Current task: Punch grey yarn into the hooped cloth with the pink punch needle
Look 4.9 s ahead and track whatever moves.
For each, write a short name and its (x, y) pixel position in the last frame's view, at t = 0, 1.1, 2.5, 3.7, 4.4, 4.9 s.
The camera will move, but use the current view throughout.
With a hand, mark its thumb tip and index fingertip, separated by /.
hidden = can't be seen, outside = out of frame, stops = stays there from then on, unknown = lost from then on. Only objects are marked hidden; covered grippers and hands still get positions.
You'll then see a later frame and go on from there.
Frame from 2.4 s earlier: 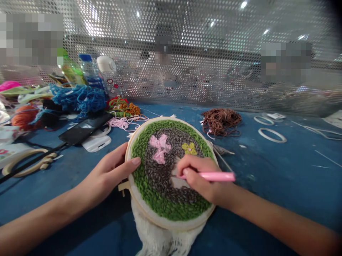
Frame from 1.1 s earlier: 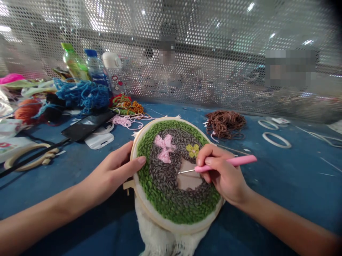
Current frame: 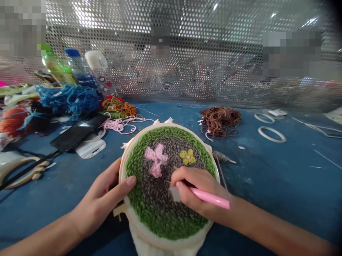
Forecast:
pink punch needle: (203, 196) (205, 172) hidden (203, 195) (221, 211) (205, 220)
left hand: (142, 181)/(141, 156) (143, 170)/(144, 153) (241, 158)/(232, 169) unknown
right hand: (177, 184)/(173, 189) (185, 171)/(184, 181) unknown

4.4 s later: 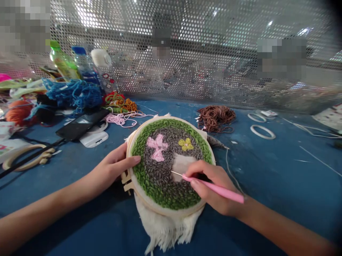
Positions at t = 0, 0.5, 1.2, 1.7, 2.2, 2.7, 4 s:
pink punch needle: (211, 187) (197, 195) (191, 188) (201, 180) (208, 163) (211, 158) (208, 162)
left hand: (145, 157)/(147, 142) (143, 165)/(143, 143) (139, 161)/(144, 145) (141, 166)/(144, 145) (141, 167)/(144, 146) (141, 167)/(144, 146) (139, 174)/(142, 151)
right hand: (190, 181)/(186, 182) (180, 182)/(176, 182) (176, 176)/(172, 177) (181, 169)/(178, 172) (191, 158)/(188, 165) (197, 152)/(195, 158) (187, 155)/(185, 160)

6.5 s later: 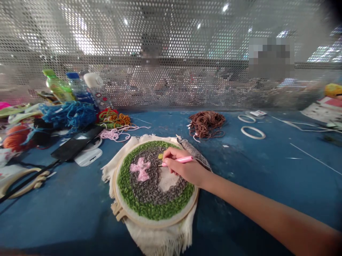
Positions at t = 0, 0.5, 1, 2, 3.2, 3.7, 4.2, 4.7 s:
pink punch needle: (177, 161) (176, 185) (187, 200) (179, 162) stops
grey yarn wound on a stick: (193, 152) (193, 152) (193, 152) hidden (196, 154) (217, 144) (186, 109) (187, 106)

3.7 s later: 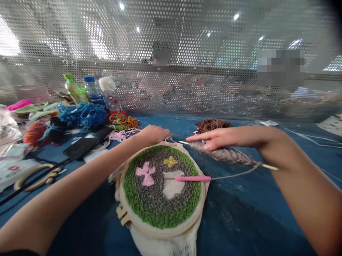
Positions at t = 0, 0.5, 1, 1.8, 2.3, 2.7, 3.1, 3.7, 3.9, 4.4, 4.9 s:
grey yarn wound on a stick: (227, 154) (195, 116) (197, 114) (183, 117) (158, 124) (143, 144) (142, 136) (120, 124) (123, 124) (138, 123) (134, 124)
left hand: (169, 139)/(170, 135) (189, 126)/(188, 134) (184, 129)/(183, 136) (172, 120)/(171, 118) (164, 134)/(160, 133) (149, 138)/(150, 146) (148, 140)/(145, 145) (122, 113)/(126, 116) (122, 113)/(128, 117) (145, 121)/(148, 116) (145, 123)/(146, 124)
right hand: (201, 146)/(185, 138) (192, 115)/(189, 111) (204, 108)/(203, 108) (196, 105)/(191, 111) (169, 142)/(169, 140) (192, 115)/(183, 118) (180, 134)/(177, 134) (213, 148)/(240, 174) (206, 118)/(206, 126) (160, 167)/(150, 150) (173, 157)/(172, 171)

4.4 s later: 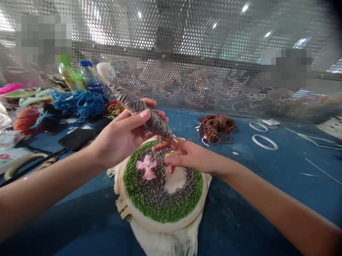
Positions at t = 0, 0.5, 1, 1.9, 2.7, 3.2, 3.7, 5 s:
grey yarn wound on a stick: (142, 112) (137, 114) (143, 127) (147, 139) (96, 101) (115, 103) (142, 127) (137, 108)
left hand: (150, 110)/(154, 106) (149, 113)/(149, 114) (155, 129)/(155, 125) (151, 146)/(151, 143) (90, 80)/(96, 84) (101, 85)/(106, 86) (127, 92)/(137, 99) (119, 86)/(133, 94)
right hand: (164, 161)/(153, 143) (179, 151)/(178, 166) (194, 117)/(192, 98) (202, 107)/(205, 127) (200, 139)/(218, 152) (197, 124)/(195, 132) (155, 203)/(150, 208) (181, 137)/(181, 107)

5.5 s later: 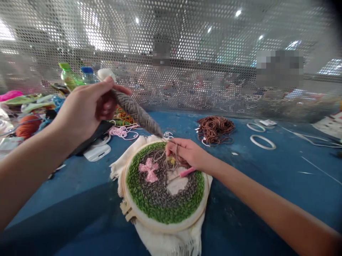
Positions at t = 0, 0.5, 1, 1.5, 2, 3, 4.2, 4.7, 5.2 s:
pink punch needle: (186, 173) (186, 173) (186, 173) (186, 173) (186, 173) (186, 173) (173, 163) (168, 158) (172, 159)
grey yarn wound on a stick: (135, 112) (95, 99) (138, 108) (129, 93) (104, 81) (142, 133) stops
left hand: (110, 81)/(128, 93) (77, 78)/(78, 87) (109, 83)/(121, 92) (88, 66)/(103, 76) (79, 76)/(90, 80) (157, 152)/(152, 157) (180, 170)/(177, 170) (178, 164)/(172, 169) (174, 173)/(170, 174)
right hand: (164, 146)/(168, 157) (231, 104)/(239, 118) (216, 111)/(212, 98) (192, 118)/(193, 130) (215, 119)/(214, 116) (202, 144)/(218, 160) (180, 140)/(178, 146) (192, 114)/(185, 117) (172, 173)/(170, 165)

